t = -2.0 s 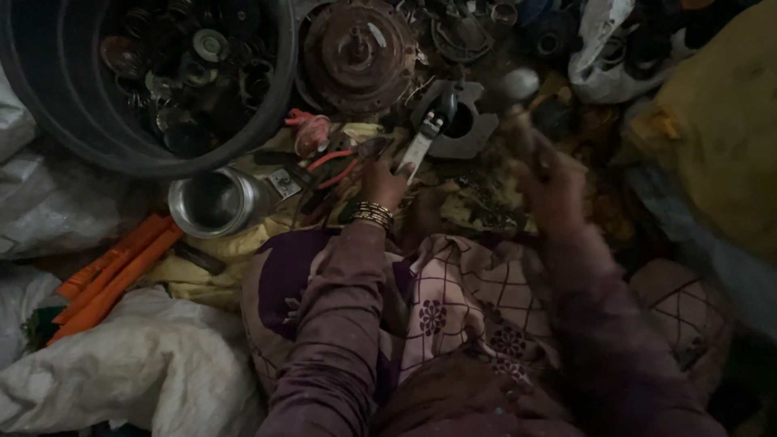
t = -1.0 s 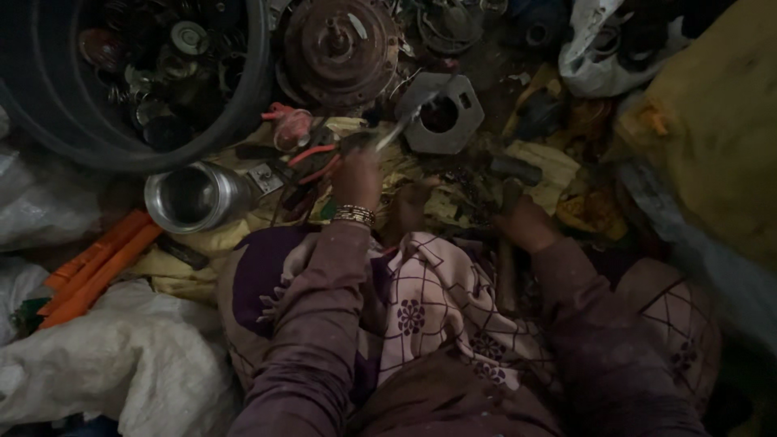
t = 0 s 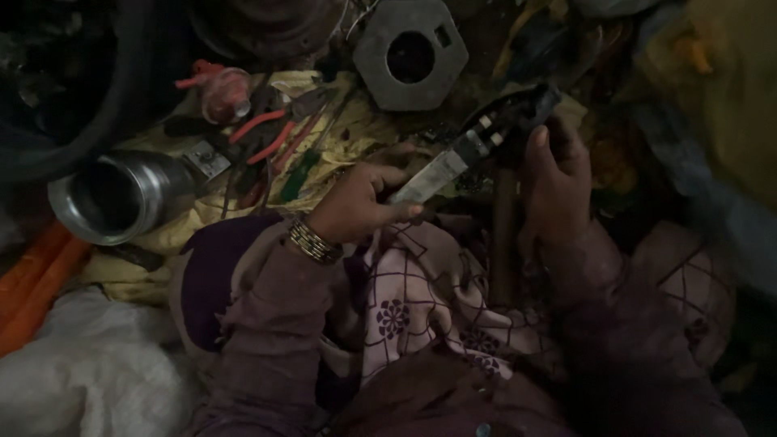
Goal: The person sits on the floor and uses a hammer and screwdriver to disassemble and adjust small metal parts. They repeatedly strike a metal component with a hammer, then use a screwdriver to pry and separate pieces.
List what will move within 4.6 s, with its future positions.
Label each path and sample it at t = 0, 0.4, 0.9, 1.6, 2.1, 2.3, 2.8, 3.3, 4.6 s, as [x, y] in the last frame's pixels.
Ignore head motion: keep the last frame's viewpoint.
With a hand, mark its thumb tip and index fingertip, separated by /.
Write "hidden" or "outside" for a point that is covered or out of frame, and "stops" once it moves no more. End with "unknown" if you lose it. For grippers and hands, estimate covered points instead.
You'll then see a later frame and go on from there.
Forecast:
black component with metal strip and cord: [478, 138] [472, 148] [476, 147] [439, 191] [442, 193] [450, 182] [448, 187] [443, 178] hidden
left hand: [420, 212]/[411, 206] [420, 225]/[406, 223] [424, 226]/[424, 212] [423, 182]/[432, 162] [439, 157]/[433, 182] [444, 167]/[447, 153] [444, 163]/[440, 186] [438, 158]/[430, 148] [317, 114]/[302, 96]
right hand: [543, 135]/[534, 102] [533, 140]/[520, 112] [535, 135]/[515, 114] [457, 170]/[455, 146] [461, 168]/[462, 146] [467, 163]/[466, 144] [472, 158]/[472, 152] [489, 145]/[487, 165] [457, 149]/[457, 141]

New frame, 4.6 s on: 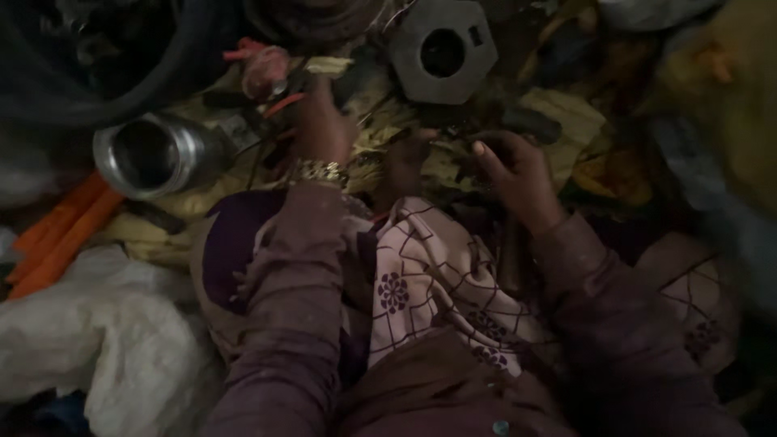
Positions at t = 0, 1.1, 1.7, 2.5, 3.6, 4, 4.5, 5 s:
black component with metal strip and cord: hidden [392, 121] [353, 101] [355, 104] [366, 102] [369, 101] [367, 107] [367, 113]
green-handled screwdriver: hidden [459, 146] [449, 181] [449, 181] [461, 179] [464, 179] [453, 174] [456, 170]
left hand: [343, 108]/[330, 89] [426, 134]/[422, 115] [335, 98]/[328, 59] [334, 80]/[371, 75] [356, 90]/[359, 56] [365, 90]/[378, 71] [364, 101]/[362, 84] [356, 97]/[354, 75]
right hand: [476, 147]/[477, 142] [465, 174]/[469, 154] [471, 187]/[454, 170] [474, 184]/[450, 171] [496, 178]/[470, 174] [490, 185]/[472, 176] [483, 185]/[480, 156] [471, 188]/[488, 163]

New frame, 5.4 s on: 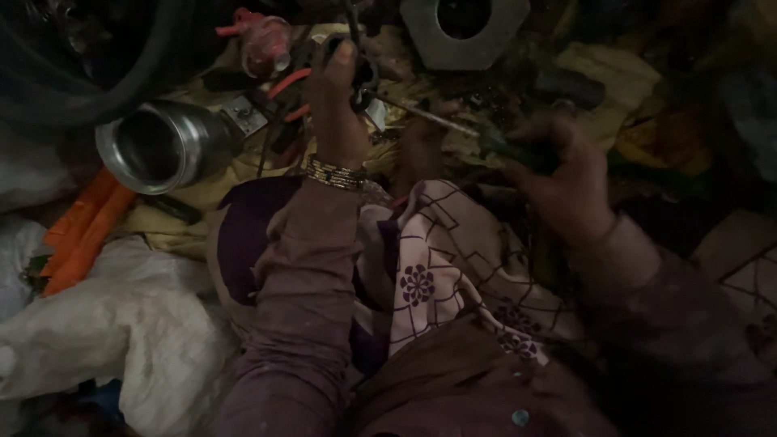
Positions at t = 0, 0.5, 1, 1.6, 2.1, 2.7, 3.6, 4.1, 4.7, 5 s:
black component with metal strip and cord: [363, 83] [360, 80] [373, 83] [385, 92] [404, 97] [422, 111] [452, 112] [452, 117] [470, 125] [471, 127]
green-handled screwdriver: [481, 136] [483, 127] [480, 141] [487, 156] [479, 150] [482, 153] [504, 126] [490, 127] [509, 133] [506, 134]
left hand: [356, 71]/[353, 42] [349, 72]/[347, 49] [378, 82]/[369, 62] [396, 84]/[404, 71] [421, 95]/[425, 74] [445, 114]/[440, 93] [437, 104]/[463, 106] [433, 99]/[466, 75] [451, 105]/[488, 82] [444, 102]/[485, 86]
right hand: [503, 159]/[513, 134] [517, 150]/[532, 128] [490, 164]/[503, 135] [484, 166]/[498, 140] [485, 159]/[496, 151] [480, 166]/[501, 155] [478, 119]/[483, 105] [472, 131]/[482, 116] [484, 145]/[491, 127] [484, 142]/[484, 116]

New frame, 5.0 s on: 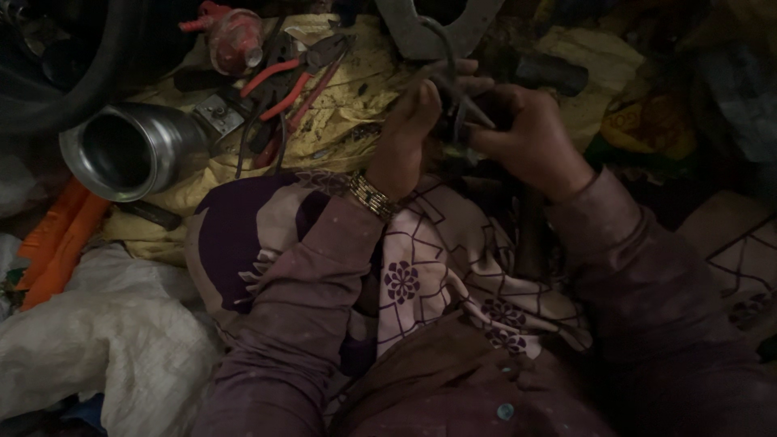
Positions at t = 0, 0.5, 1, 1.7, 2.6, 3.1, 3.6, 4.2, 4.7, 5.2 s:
green-handled screwdriver: [490, 123] [490, 109] [529, 87] [506, 102] [519, 88] [504, 98] [490, 109] [502, 110] [489, 115] [527, 86]
left hand: [422, 93]/[465, 74] [424, 108]/[451, 77] [430, 85]/[451, 86] [433, 93]/[454, 58] [438, 98]/[460, 67] [436, 92]/[466, 70] [443, 99]/[451, 87] [444, 99]/[452, 85] [452, 100]/[459, 84] [452, 100]/[469, 80]
right hand: [468, 132]/[467, 106] [462, 125]/[469, 103] [491, 101]/[486, 100] [450, 144]/[467, 86] [462, 142]/[495, 79] [459, 141]/[493, 82] [449, 151]/[472, 80] [447, 147]/[478, 98] [453, 144]/[487, 88] [459, 132]/[480, 104]

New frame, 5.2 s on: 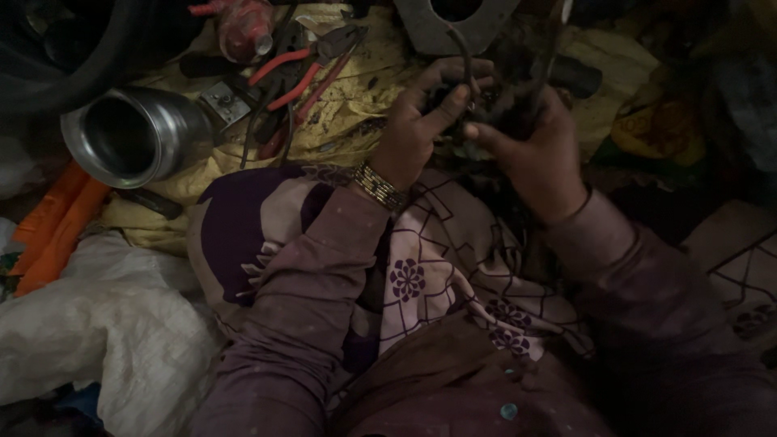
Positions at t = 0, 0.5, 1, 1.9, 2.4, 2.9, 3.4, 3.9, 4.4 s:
black component with metal strip and cord: [471, 104] [468, 106] [446, 99] [361, 49] [369, 57] [372, 57] [381, 64] [390, 64] [397, 66]
green-handled screwdriver: [540, 85] [523, 103] [558, 81] [475, 147] [464, 153] [465, 153] [462, 136] [477, 147] [482, 134]
left hand: [465, 95]/[482, 76] [462, 88]/[472, 69] [445, 76]/[455, 65] [332, 33]/[343, 17] [350, 32]/[364, 23] [359, 29]/[374, 25] [375, 36]/[388, 32] [390, 44]/[402, 34] [404, 53]/[412, 40]
right hand: [469, 129]/[491, 101] [470, 137]/[487, 123] [511, 94]/[517, 69] [475, 170]/[462, 104] [472, 187]/[463, 137] [477, 186]/[461, 139] [480, 181]/[469, 134] [479, 157]/[486, 156] [485, 139]/[494, 134]

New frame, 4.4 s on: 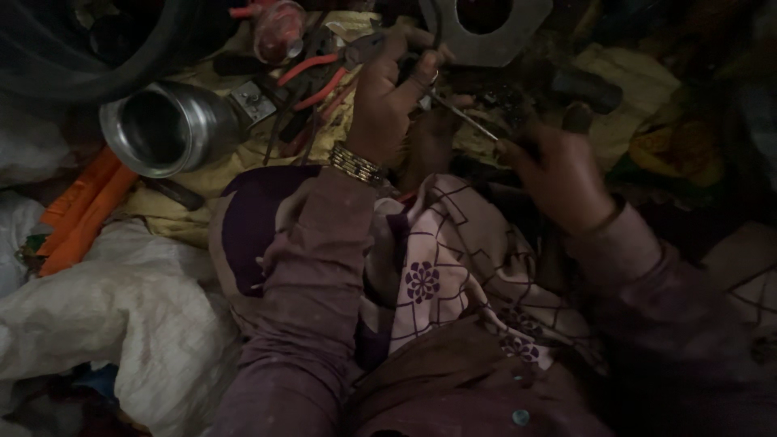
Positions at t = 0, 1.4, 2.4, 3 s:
black component with metal strip and cord: [422, 73] [428, 79] [436, 83] [418, 75]
green-handled screwdriver: [500, 143] [488, 132] [487, 127] [488, 124]
left hand: [431, 61]/[439, 49] [432, 67]/[444, 58] [442, 70]/[452, 65] [413, 61]/[429, 45]
right hand: [503, 149]/[512, 144] [483, 138]/[495, 133] [485, 130]/[497, 124] [485, 132]/[495, 123]

